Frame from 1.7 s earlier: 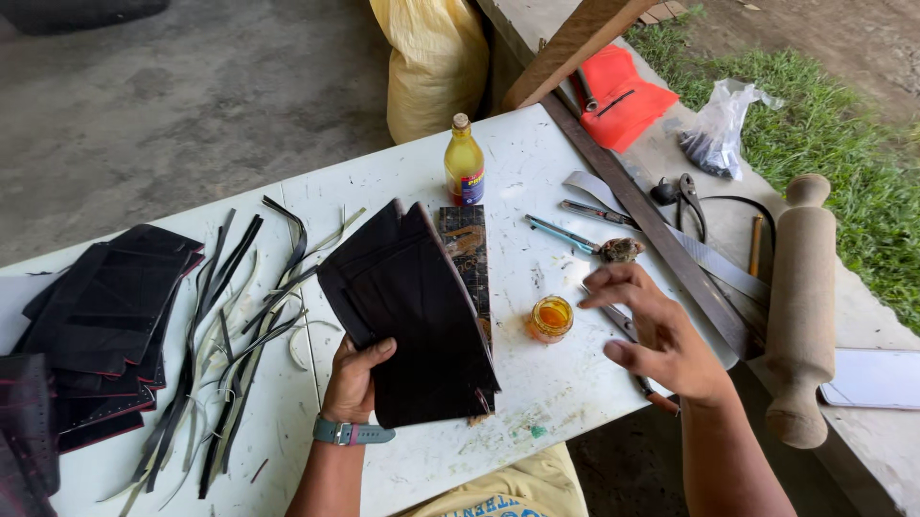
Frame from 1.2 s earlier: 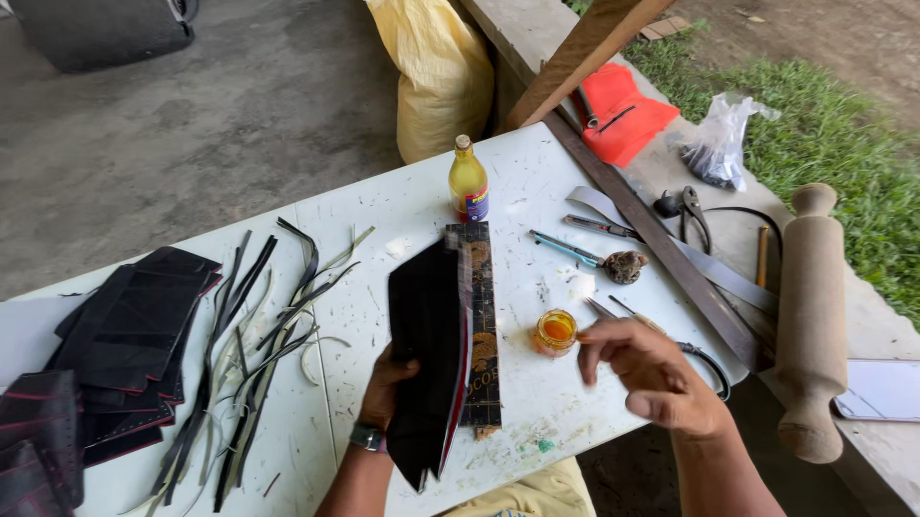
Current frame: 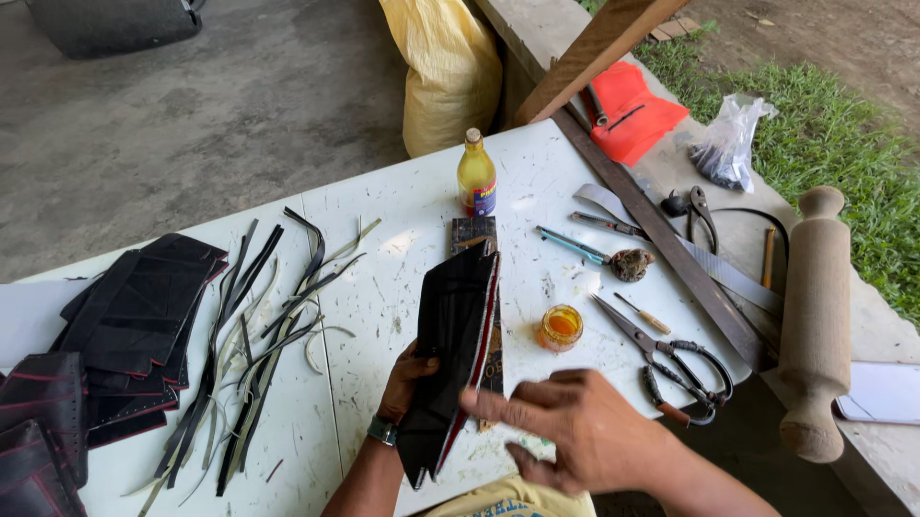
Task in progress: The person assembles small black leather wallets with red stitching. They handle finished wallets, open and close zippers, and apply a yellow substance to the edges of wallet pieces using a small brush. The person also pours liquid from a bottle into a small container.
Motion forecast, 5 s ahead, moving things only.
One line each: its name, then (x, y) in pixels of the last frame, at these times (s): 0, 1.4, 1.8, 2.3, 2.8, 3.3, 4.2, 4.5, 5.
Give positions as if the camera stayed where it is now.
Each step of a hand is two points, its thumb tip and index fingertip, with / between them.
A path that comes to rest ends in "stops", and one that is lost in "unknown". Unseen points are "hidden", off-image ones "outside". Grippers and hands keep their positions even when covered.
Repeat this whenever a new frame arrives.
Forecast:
black leather wallet piece with red lining: (450, 359) (434, 319) (457, 326) (458, 317) (452, 329) (448, 324) (457, 329) (457, 334) (456, 343)
left hand: (436, 362)/(449, 334) (413, 357)/(415, 321) (438, 351)/(452, 325) (437, 349)/(452, 328) (435, 354)/(449, 331) (432, 355)/(445, 329) (438, 356)/(454, 329) (438, 356)/(451, 333) (440, 366)/(451, 342)
right hand: (524, 435)/(473, 371) (567, 346)/(566, 322) (534, 394)/(497, 287) (503, 451)/(463, 395) (508, 416)/(467, 376) (506, 456)/(485, 423) (505, 470)/(471, 392) (494, 475)/(457, 420) (506, 417)/(468, 385)

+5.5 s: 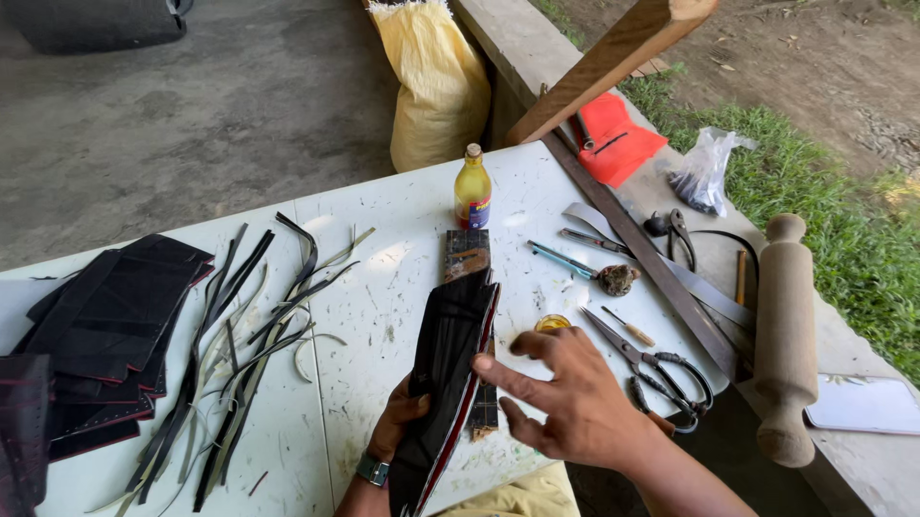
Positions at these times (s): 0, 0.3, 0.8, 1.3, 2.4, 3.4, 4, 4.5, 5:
black leather wallet piece with red lining: (446, 388) (445, 397) (452, 344) (449, 337) (461, 358) (457, 335) (452, 341) (459, 387) (377, 343)
left hand: (426, 399)/(438, 371) (425, 409)/(437, 380) (434, 364)/(451, 336) (431, 360)/(446, 333) (442, 370)/(455, 339) (440, 355)/(455, 332) (435, 360)/(448, 336) (436, 394)/(448, 361) (392, 352)/(429, 335)
right hand: (515, 388)/(490, 339) (528, 357)/(509, 298) (507, 411)/(465, 375) (510, 402)/(483, 366) (579, 388)/(558, 310) (511, 442)/(478, 402) (502, 454)/(470, 427) (538, 336)/(524, 292) (553, 344)/(545, 292)

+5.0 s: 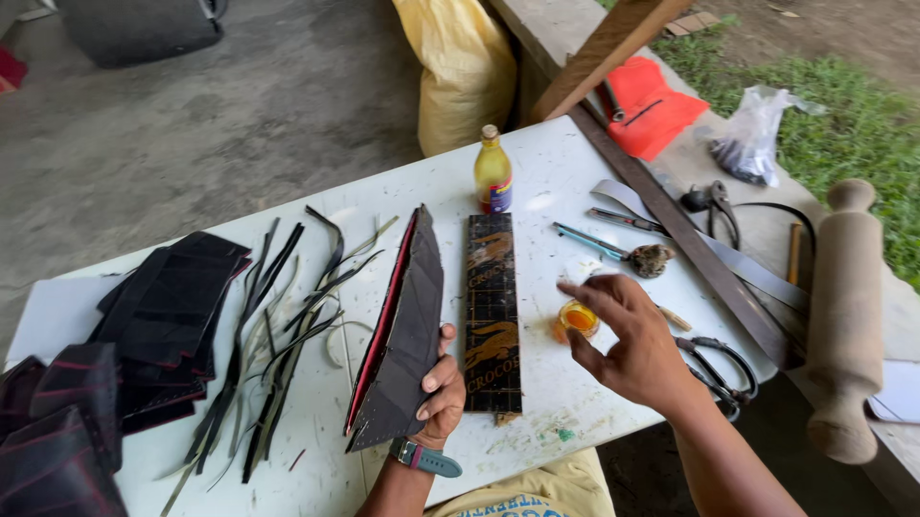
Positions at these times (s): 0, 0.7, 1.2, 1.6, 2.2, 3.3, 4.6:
black leather wallet piece with red lining: (398, 333) (423, 298) (428, 297) (446, 304) (448, 297) (445, 299) (438, 309)
left hand: (413, 342)/(449, 326) (412, 349)/(414, 320) (422, 334)/(421, 332) (434, 344)/(435, 342) (441, 330)/(443, 332) (434, 330)/(435, 331) (428, 339)/(431, 335)
right hand: (573, 336)/(564, 282) (566, 352)/(571, 323) (594, 369)/(584, 329) (549, 356)/(535, 269) (521, 383)/(492, 319) (550, 356)/(542, 288) (559, 329)/(546, 291)

